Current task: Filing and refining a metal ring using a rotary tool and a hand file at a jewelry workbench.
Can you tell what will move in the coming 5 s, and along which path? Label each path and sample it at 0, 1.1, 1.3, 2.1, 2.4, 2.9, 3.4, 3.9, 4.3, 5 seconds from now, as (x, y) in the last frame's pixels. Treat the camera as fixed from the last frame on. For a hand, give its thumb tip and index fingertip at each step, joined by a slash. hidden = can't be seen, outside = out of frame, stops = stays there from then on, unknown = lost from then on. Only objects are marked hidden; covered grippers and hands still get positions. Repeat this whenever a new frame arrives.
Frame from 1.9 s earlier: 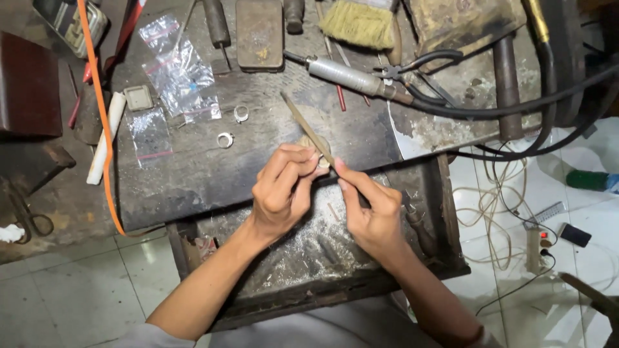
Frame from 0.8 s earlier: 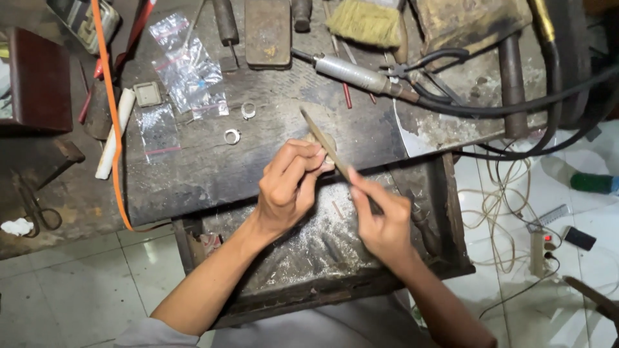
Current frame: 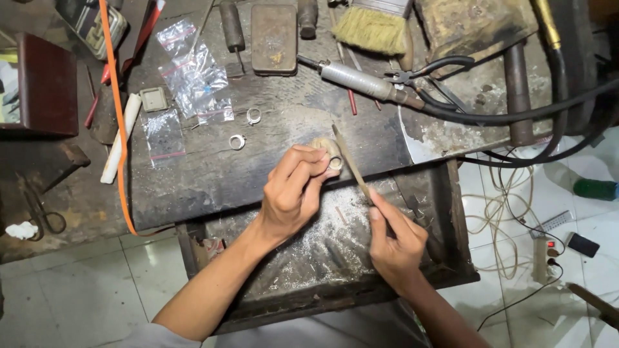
metal hand file: (356, 172) (332, 147) (341, 174) (340, 169) (331, 139) (336, 165) (337, 166) (328, 139) (324, 128) (340, 170)
right hand: (375, 208)/(368, 193) (357, 194)/(348, 183) (358, 211)/(352, 202) (358, 213)/(352, 201) (357, 190)/(348, 176) (359, 210)/(349, 199) (357, 209)/(348, 200) (353, 190)/(346, 178) (353, 184)/(344, 174) (360, 214)/(352, 203)

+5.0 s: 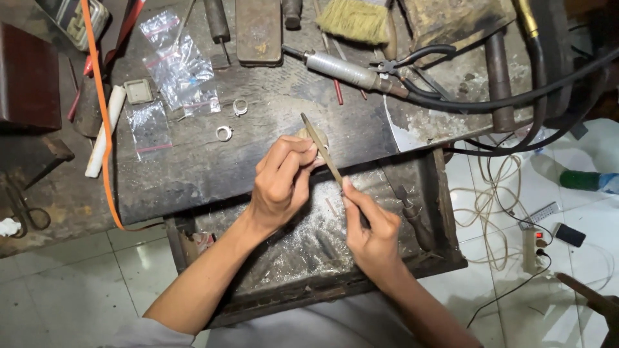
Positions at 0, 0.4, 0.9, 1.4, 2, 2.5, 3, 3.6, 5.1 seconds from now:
metal hand file: (328, 159) (328, 163) (320, 141) (305, 117) (320, 146) (321, 147) (313, 127) (310, 110) (334, 108)
left hand: (318, 157)/(313, 159) (317, 157)/(313, 158) (319, 157)/(313, 159) (316, 156)/(311, 159) (316, 156)/(311, 159) (315, 156)/(311, 159) (317, 156)/(312, 158) (324, 166)/(321, 154) (325, 165)/(324, 145)
right hand: (348, 203)/(340, 192) (348, 204)/(340, 193) (344, 188)/(335, 179) (334, 166)/(328, 155) (342, 190)/(334, 176) (343, 190)/(336, 177) (340, 172)/(332, 160) (332, 161)/(327, 150) (355, 159)/(351, 145)

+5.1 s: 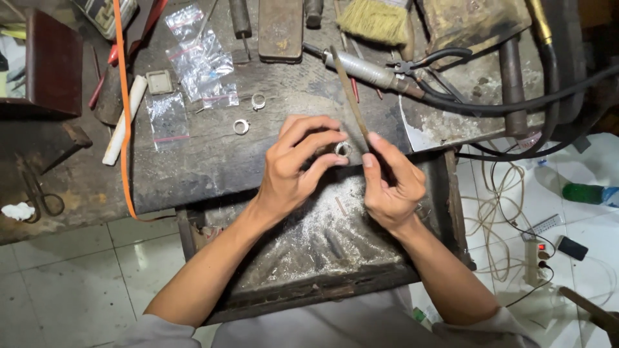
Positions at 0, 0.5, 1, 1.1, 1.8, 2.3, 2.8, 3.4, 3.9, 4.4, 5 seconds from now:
metal hand file: (353, 102) (361, 125) (370, 169) (369, 167) (336, 129) (325, 121) (332, 130) (351, 150) (339, 132) (324, 118) (334, 131)
silver ring: (342, 149) (338, 135) (340, 139) stops
left hand: (344, 156)/(345, 136) (337, 144)/(341, 123) (337, 148)/(348, 125) (337, 145)/(352, 115) (335, 144)/(346, 127) stops
right hand: (372, 153)/(369, 138) (390, 168)/(384, 151) (386, 198)/(385, 179) (387, 200)/(385, 180) (367, 166)/(358, 155) (361, 162)/(350, 151) (367, 172)/(357, 160) (378, 184)/(371, 173) (370, 169)/(361, 159) (360, 156)/(351, 146) (367, 169)/(358, 157)

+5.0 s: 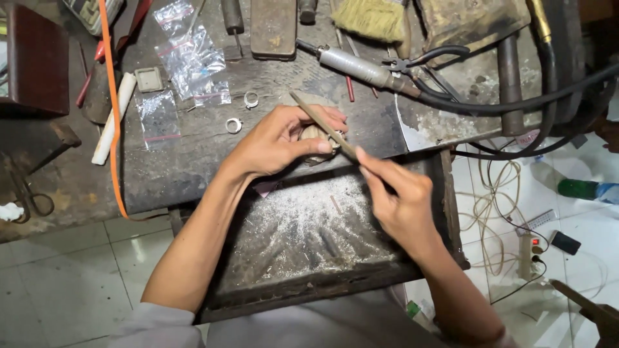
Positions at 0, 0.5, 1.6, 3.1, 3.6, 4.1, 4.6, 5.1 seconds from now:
metal hand file: (330, 131) (342, 145) (323, 120) (326, 126) (340, 141) (344, 150) (340, 141) (326, 120)
right hand: (363, 171)/(353, 159) (372, 182)/(364, 171) (359, 161)/(352, 150) (360, 166)/(352, 154) (367, 176)/(361, 164) (370, 184)/(363, 173) (368, 174)/(361, 163) (359, 159)/(352, 149)

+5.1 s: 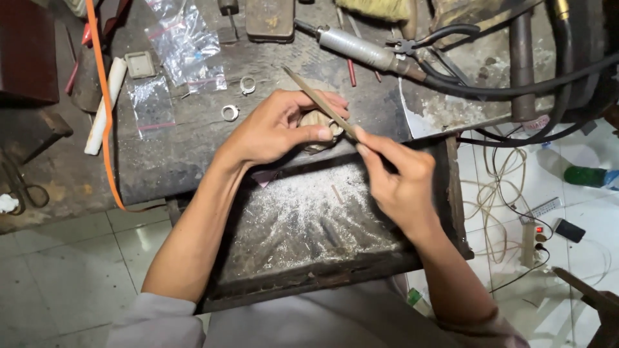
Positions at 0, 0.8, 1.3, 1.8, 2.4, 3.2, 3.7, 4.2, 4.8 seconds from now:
metal hand file: (325, 105) (340, 131) (335, 114) (324, 102) (331, 115) (317, 94) (319, 97) (330, 108) (323, 104)
right hand: (360, 146)/(352, 136) (370, 169)/(363, 157) (364, 155)/(357, 143) (358, 144)/(351, 132) (362, 158)/(355, 144) (354, 140)/(346, 126) (356, 141)/(347, 129) (361, 148)/(353, 136) (359, 147)/(351, 136)

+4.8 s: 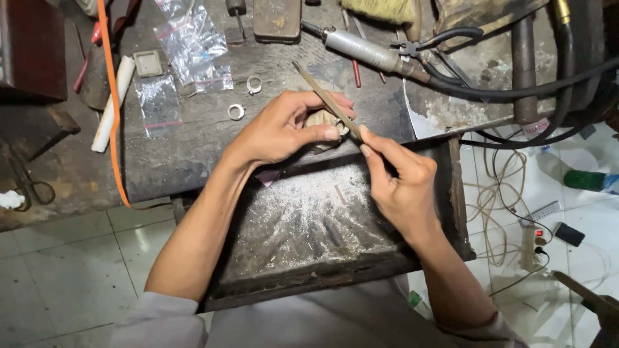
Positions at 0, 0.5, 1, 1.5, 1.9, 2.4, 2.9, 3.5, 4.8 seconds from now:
metal hand file: (330, 103) (336, 104) (337, 108) (338, 108) (338, 112) (339, 114) (338, 117) (325, 94) (364, 109)
right hand: (364, 147)/(357, 135) (368, 149)/(362, 139) (369, 155)/(362, 142) (369, 155)/(363, 142) (370, 157)/(365, 147) (370, 157)/(365, 147) (368, 161)/(363, 149) (361, 140)/(354, 128) (385, 155)/(385, 132)

